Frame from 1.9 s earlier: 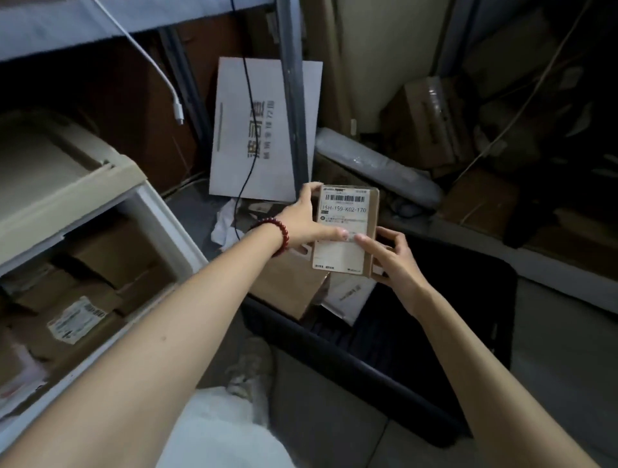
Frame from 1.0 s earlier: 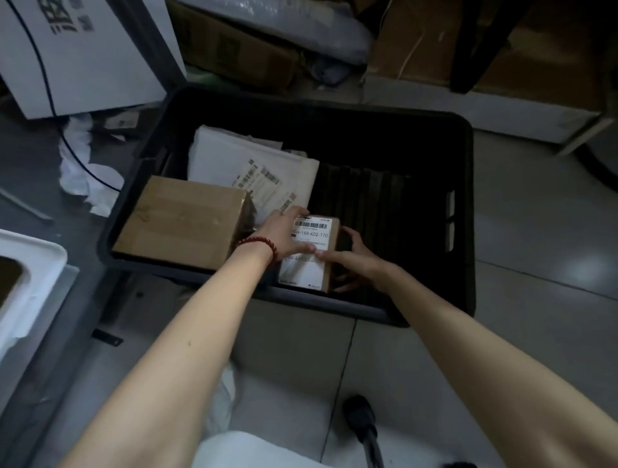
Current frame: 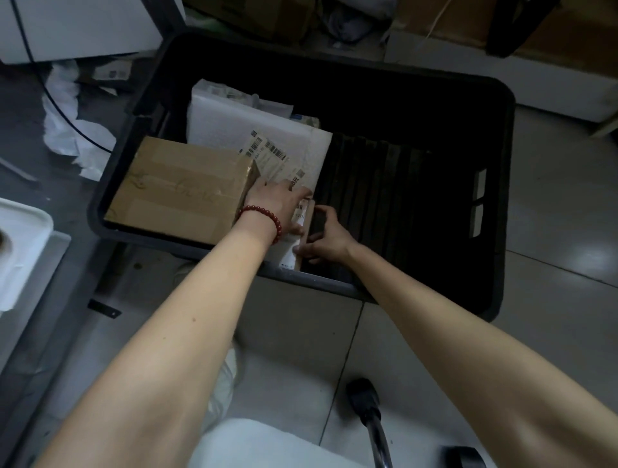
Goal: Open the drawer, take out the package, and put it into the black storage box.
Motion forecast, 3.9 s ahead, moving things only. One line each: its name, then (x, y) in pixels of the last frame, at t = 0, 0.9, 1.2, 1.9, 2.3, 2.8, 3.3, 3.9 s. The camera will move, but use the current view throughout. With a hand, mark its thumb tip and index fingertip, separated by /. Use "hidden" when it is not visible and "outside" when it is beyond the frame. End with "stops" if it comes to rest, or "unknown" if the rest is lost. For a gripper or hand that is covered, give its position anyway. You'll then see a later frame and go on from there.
small flat cardboard box with large white label: (296, 236) (271, 225) stops
left hand: (307, 222)/(309, 185) (289, 205)/(280, 174) (203, 185)/(182, 157) outside outside outside outside outside
right hand: (294, 250)/(315, 208) (308, 222)/(317, 189) (258, 197)/(266, 159) outside outside outside outside outside

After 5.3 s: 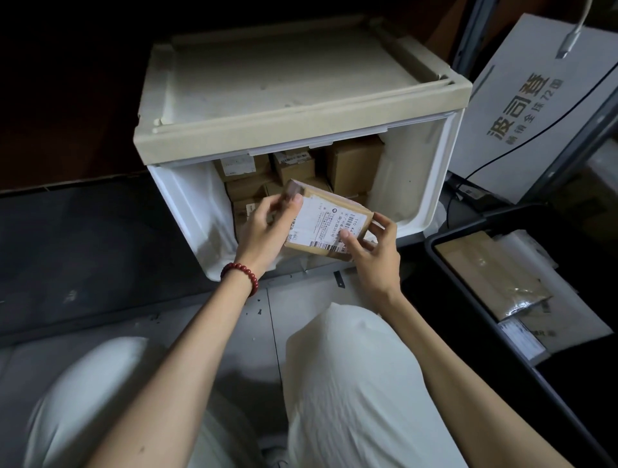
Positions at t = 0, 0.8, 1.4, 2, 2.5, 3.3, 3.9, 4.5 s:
small cardboard box with red-printed white tape: (324, 222) (316, 217) (314, 210) (330, 220) (324, 220) (455, 231) outside (551, 343)
left hand: (300, 197)/(294, 198) (299, 202)/(286, 197) (292, 206)/(277, 198) (316, 216)/(288, 184) (323, 257)/(308, 199) (459, 221)/(430, 194) outside (568, 336)/(581, 307)
right hand: (343, 229)/(370, 214) (355, 220)/(362, 209) (349, 242)/(366, 198) (352, 215)/(373, 207) (374, 233)/(360, 222) (480, 236)/(474, 232) outside (564, 343)/(584, 352)

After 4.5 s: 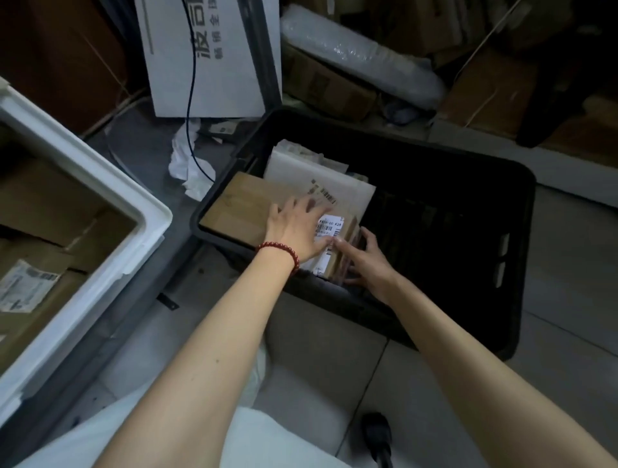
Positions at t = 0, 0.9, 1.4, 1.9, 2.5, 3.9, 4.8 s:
flat cardboard mailer box with red-and-white label: (24, 285) (24, 285) (24, 285) (24, 285) (24, 285) (13, 284) outside
left hand: (332, 231)/(330, 198) (288, 239)/(289, 210) (280, 243)/(267, 222) (142, 248)/(127, 234) outside outside outside
right hand: (333, 239)/(358, 225) (318, 263)/(348, 241) (318, 265)/(356, 232) (196, 250)/(223, 213) (46, 337)/(74, 285) (33, 290)/(48, 248) outside

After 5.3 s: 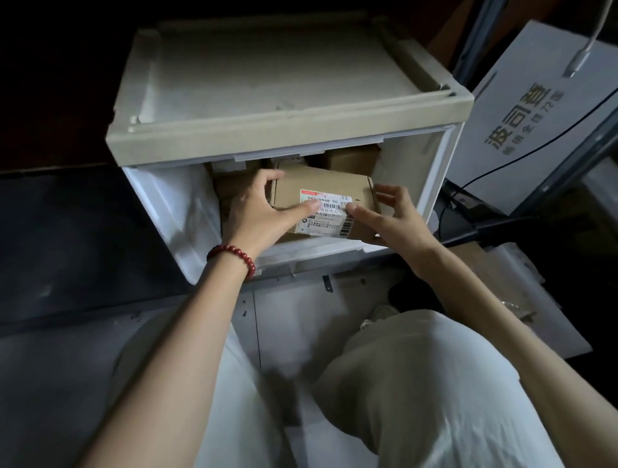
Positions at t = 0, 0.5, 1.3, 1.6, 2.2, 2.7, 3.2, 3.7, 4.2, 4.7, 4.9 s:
flat cardboard mailer box with red-and-white label: (323, 201) (335, 200) (314, 207) (308, 210) (341, 228) (561, 242) outside outside outside (532, 449) (538, 455)
left hand: (319, 202)/(287, 171) (315, 211)/(280, 171) (285, 187)/(254, 179) (293, 190)/(265, 172) (329, 204)/(310, 176) (564, 187)/(540, 153) outside outside (570, 446)/(571, 419) (530, 424)/(548, 411) (543, 439)/(540, 415)
right hand: (347, 205)/(370, 186) (349, 227)/(392, 189) (333, 217)/(368, 195) (330, 215)/(363, 195) (369, 245)/(380, 227) (604, 257)/(596, 250) outside outside outside outside outside

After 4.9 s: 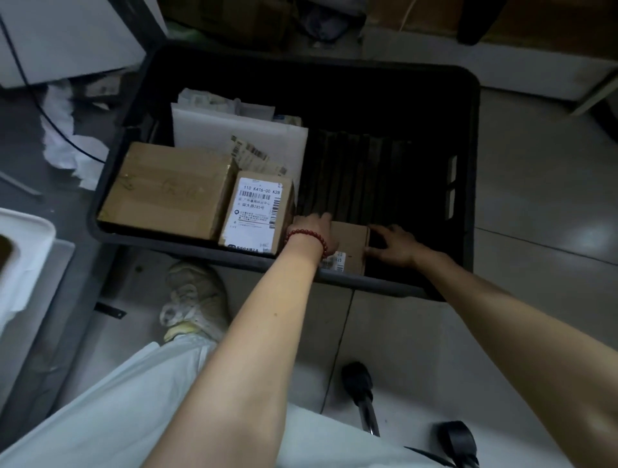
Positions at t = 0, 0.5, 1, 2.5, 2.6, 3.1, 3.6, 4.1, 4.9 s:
left hand: (331, 239)/(323, 218) (292, 177)/(275, 164) outside outside outside outside outside outside outside
right hand: (361, 248)/(370, 224) (335, 180)/(350, 150) (16, 277)/(38, 210) outside outside outside outside outside outside

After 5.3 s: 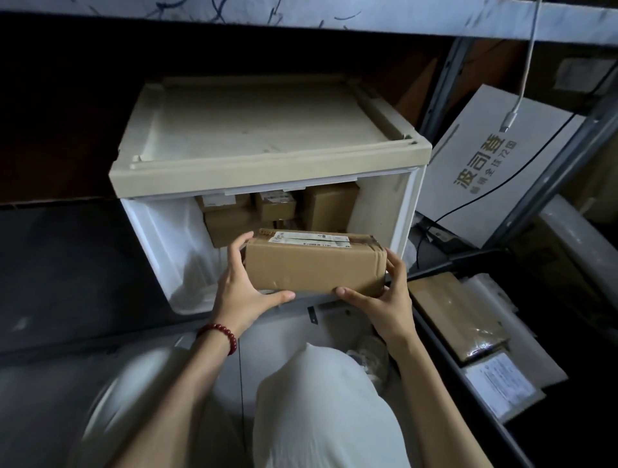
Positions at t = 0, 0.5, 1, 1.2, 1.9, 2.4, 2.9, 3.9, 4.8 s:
long cardboard box with brown printed tape and white label: (315, 262) (314, 250) (317, 255) (323, 252) (326, 259) (344, 279) (378, 289) outside outside
left hand: (294, 296)/(254, 233) (294, 262)/(249, 227) (303, 275)/(253, 230) (303, 277)/(260, 226) (301, 292)/(283, 240) (326, 287)/(302, 268) (355, 285)/(346, 272) outside outside
right hand: (335, 292)/(377, 247) (349, 281)/(374, 250) (358, 264)/(384, 255) (365, 260)/(387, 251) (392, 247)/(379, 244) (383, 264)/(402, 259) (390, 277)/(401, 278) outside outside

